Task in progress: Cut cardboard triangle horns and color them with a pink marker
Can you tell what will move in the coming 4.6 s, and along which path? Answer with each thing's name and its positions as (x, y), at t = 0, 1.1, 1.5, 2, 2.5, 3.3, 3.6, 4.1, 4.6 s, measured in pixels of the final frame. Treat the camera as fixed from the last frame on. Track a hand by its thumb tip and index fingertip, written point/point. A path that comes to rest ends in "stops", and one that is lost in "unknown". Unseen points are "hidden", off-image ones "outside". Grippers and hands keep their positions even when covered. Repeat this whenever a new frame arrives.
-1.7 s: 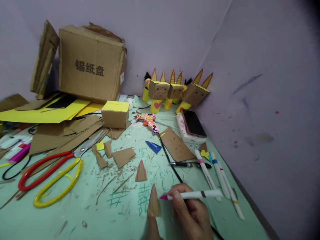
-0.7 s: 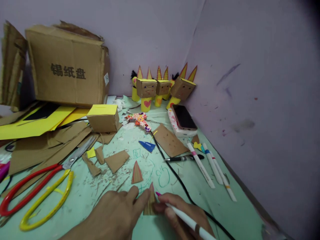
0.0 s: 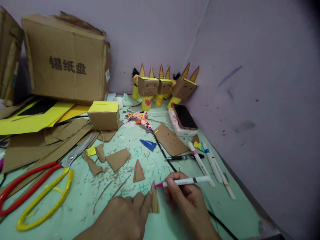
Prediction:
white marker with pink tip: (183, 182) (182, 184) (181, 185) (181, 187) (184, 189) (186, 195) stops
right hand: (169, 177)/(166, 185) (168, 182)/(168, 193) (169, 184)/(170, 198) (169, 186)/(169, 200) (172, 190)/(171, 205) (169, 193)/(165, 197) (169, 195)/(168, 206) (171, 196)/(169, 208) (171, 194)/(171, 209)

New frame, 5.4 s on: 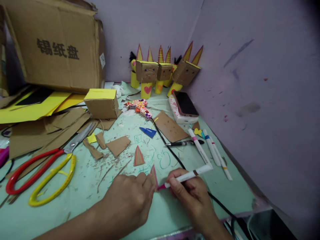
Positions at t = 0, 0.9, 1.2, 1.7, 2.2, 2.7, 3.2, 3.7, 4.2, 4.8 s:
white marker with pink tip: (184, 178) (195, 190) (192, 194) (191, 195) (195, 185) (182, 170) (183, 171) (185, 172) (183, 173) (183, 174)
right hand: (169, 179)/(169, 191) (174, 185)/(174, 191) (172, 188)/(171, 195) (172, 190)/(172, 198) (174, 179)/(173, 186) (167, 170)/(166, 173) (166, 169)/(166, 175) (168, 171)/(168, 178) (167, 172)/(167, 179) (168, 174)/(168, 181)

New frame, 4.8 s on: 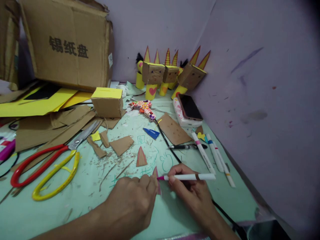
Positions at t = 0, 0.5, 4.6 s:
white marker with pink tip: (186, 177) (188, 178) (177, 182)
left hand: (150, 193)/(157, 180) (150, 192)/(157, 177) (154, 201)/(156, 189)
right hand: (171, 176)/(170, 184) (171, 177)/(172, 185) (161, 181)/(162, 192)

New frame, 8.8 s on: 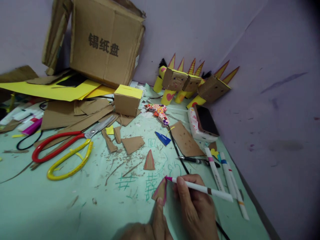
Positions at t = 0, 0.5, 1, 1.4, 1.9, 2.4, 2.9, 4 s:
white marker with pink tip: (198, 188) (194, 191) (195, 191) (194, 193) (194, 193) (194, 196) (195, 195) (192, 198)
right hand: (180, 179)/(177, 187) (175, 185)/(172, 193) (176, 184)/(174, 193) (175, 186)/(173, 195) (176, 186)/(173, 195) (174, 189)/(171, 197) (176, 187)/(173, 195) (170, 193)/(166, 200)

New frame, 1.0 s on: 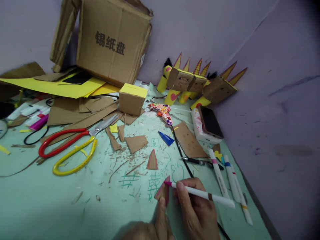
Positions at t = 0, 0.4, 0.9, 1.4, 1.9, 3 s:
white marker with pink tip: (198, 193) (197, 195) (198, 195) (198, 198) (199, 197) (196, 199)
right hand: (180, 185)/(177, 194) (179, 187)/(176, 196) (179, 186)/(176, 195) (178, 189)/(174, 197) (179, 187)/(176, 196) (174, 193)/(169, 200)

